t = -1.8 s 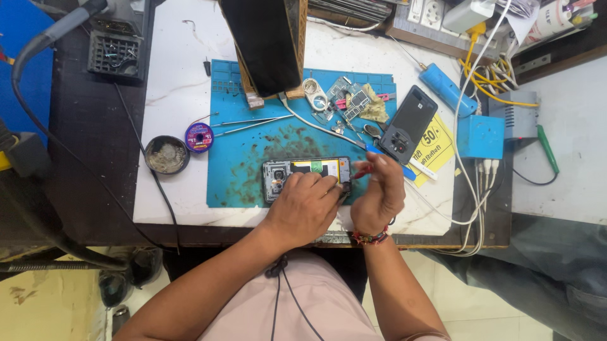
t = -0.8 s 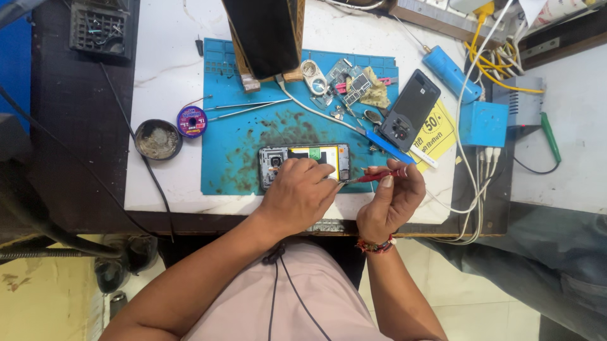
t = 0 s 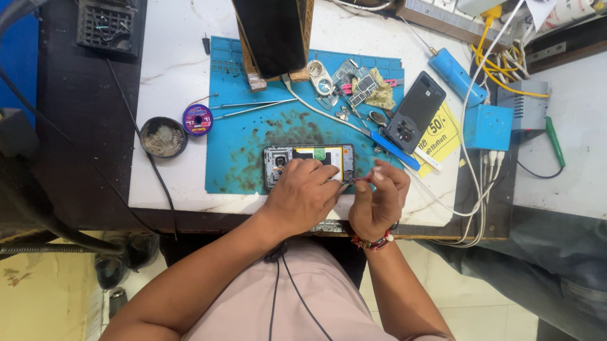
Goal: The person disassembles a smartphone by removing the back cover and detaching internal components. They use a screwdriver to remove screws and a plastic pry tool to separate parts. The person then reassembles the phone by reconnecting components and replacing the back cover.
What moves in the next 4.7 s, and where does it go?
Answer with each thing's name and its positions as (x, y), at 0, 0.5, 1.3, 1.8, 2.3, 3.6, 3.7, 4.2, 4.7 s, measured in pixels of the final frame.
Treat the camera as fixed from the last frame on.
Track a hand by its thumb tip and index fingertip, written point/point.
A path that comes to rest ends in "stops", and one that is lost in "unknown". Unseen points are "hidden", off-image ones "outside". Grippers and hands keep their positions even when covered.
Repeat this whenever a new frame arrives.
red precision screwdriver: (365, 179) (365, 178) (387, 174) (377, 177) (359, 180) (363, 175) (361, 175) (378, 173) (378, 139)
right hand: (364, 182)/(372, 174) (374, 178)/(380, 167) (402, 180)/(426, 163) (389, 183)/(410, 169) (368, 182)/(379, 174) (371, 181)/(377, 166) (370, 176)/(376, 165) (392, 177)/(414, 157) (390, 140)/(412, 122)

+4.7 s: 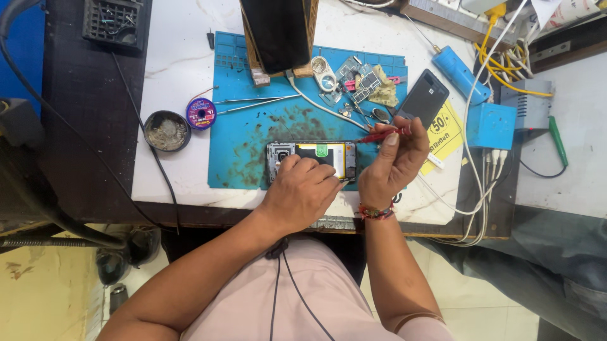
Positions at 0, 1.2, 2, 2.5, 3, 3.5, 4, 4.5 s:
red precision screwdriver: (381, 136) (368, 147) (361, 147) (360, 147) (359, 148) (378, 156) (382, 148) (373, 142)
left hand: (340, 189)/(333, 186) (338, 189)/(332, 185) (322, 177)/(325, 173) (321, 177)/(325, 165) (336, 193)/(336, 184) (339, 185)/(336, 170) (337, 187)/(333, 182) (335, 183)/(332, 179)
right hand: (393, 138)/(415, 120) (377, 147)/(395, 134) (372, 152)/(376, 137) (372, 152)/(374, 135) (369, 150)/(369, 133) (389, 159)/(414, 139) (392, 150)/(414, 134) (368, 148)/(379, 135)

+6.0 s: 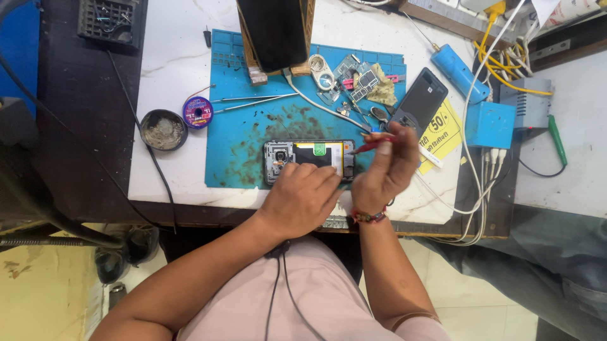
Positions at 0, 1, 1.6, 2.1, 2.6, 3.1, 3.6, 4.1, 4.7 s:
opened smartphone with exposed battery: (309, 160) (311, 162) (310, 164) (290, 145) (275, 148) (274, 171) (304, 167) (303, 156) (309, 144)
red precision screwdriver: (373, 143) (387, 146) (374, 145) (338, 171) (328, 167) (359, 122) stops
left hand: (338, 193)/(338, 173) (295, 146)/(298, 138) (289, 193)/(278, 141) (277, 176)/(244, 122) (214, 143)/(275, 151) (272, 168)/(294, 141) (284, 174)/(312, 133) (277, 162)/(313, 124) (277, 156)/(316, 114)
right hand: (388, 144)/(408, 126) (400, 149)/(431, 136) (376, 153)/(380, 137) (329, 153)/(322, 136) (316, 146)/(302, 134) (352, 116)/(353, 98) (320, 160)/(342, 141) (320, 151)/(342, 139) (329, 140)/(346, 130)

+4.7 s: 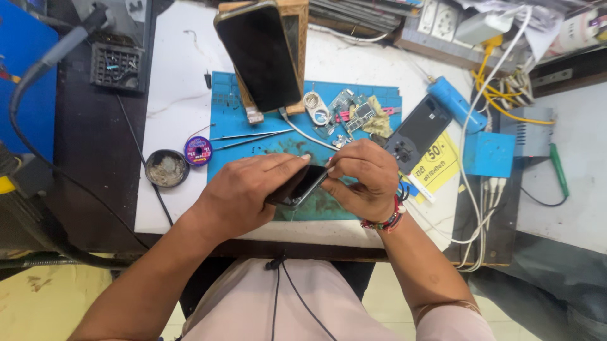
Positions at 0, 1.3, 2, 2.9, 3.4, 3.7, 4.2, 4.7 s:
opened smartphone with exposed battery: (300, 185) (300, 194) (306, 194) (248, 188) (282, 185) (270, 186) (283, 158) (299, 191)
left hand: (270, 194)/(305, 157) (280, 206)/(305, 174) (285, 205)/(303, 182) (293, 189)/(294, 190) (274, 197)/(279, 176) (268, 194)/(275, 174) (273, 173)/(276, 159) (280, 197)/(284, 170)
right hand: (319, 180)/(334, 172) (323, 204)/(334, 199) (326, 207)/(338, 204) (312, 197)/(311, 194) (315, 191)/(316, 189) (289, 194)/(289, 189) (305, 175)/(330, 148) (328, 191)/(327, 181)

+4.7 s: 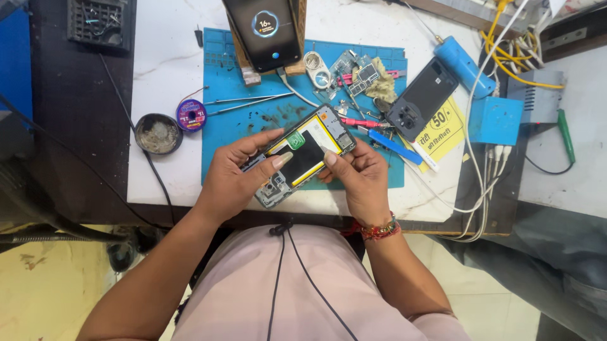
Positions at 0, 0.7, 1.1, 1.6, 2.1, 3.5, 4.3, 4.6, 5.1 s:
red precision screwdriver: (361, 123) (361, 123) (361, 123) (361, 123) (354, 100) (345, 149) (329, 150) (325, 145) (332, 139)
left hand: (280, 162)/(283, 135) (282, 169)/(280, 138) (283, 169)/(281, 139) (297, 189)/(279, 127) (298, 187)/(292, 126) (299, 182)/(291, 134) stops
right hand: (329, 157)/(327, 147) (327, 155)/(324, 143) (328, 155)/(325, 144) (322, 157)/(316, 149) (366, 117)/(357, 95) (344, 159)/(361, 150) (337, 147)/(340, 133) (349, 145)/(342, 134) (342, 146)/(344, 129)

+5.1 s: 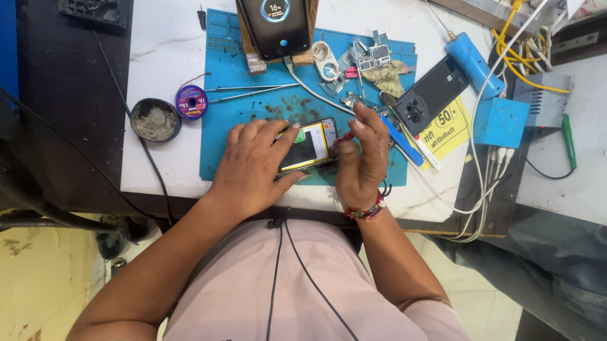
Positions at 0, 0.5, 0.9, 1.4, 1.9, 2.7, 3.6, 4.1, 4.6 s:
opened smartphone with exposed battery: (298, 149) (297, 149) (306, 144) (297, 149) (302, 145) (305, 186) (304, 186) stops
red precision screwdriver: (345, 138) (351, 137) (353, 146) (361, 99) (367, 100) (367, 100) hidden hidden hidden
left hand: (300, 178)/(295, 126) (300, 177)/(295, 127) (312, 169)/(309, 150) (295, 159)/(285, 109) (305, 174)/(301, 118) (292, 137)/(332, 162) (295, 140)/(337, 171) (297, 138)/(340, 177) (289, 134)/(336, 168)
right hand: (348, 143)/(352, 126) (351, 141)/(367, 124) (365, 149)/(389, 127) (370, 110)/(365, 88) (334, 138)/(344, 117) (321, 168)/(330, 137) (322, 163)/(329, 145) (319, 162)/(337, 136) (327, 137)/(317, 126)

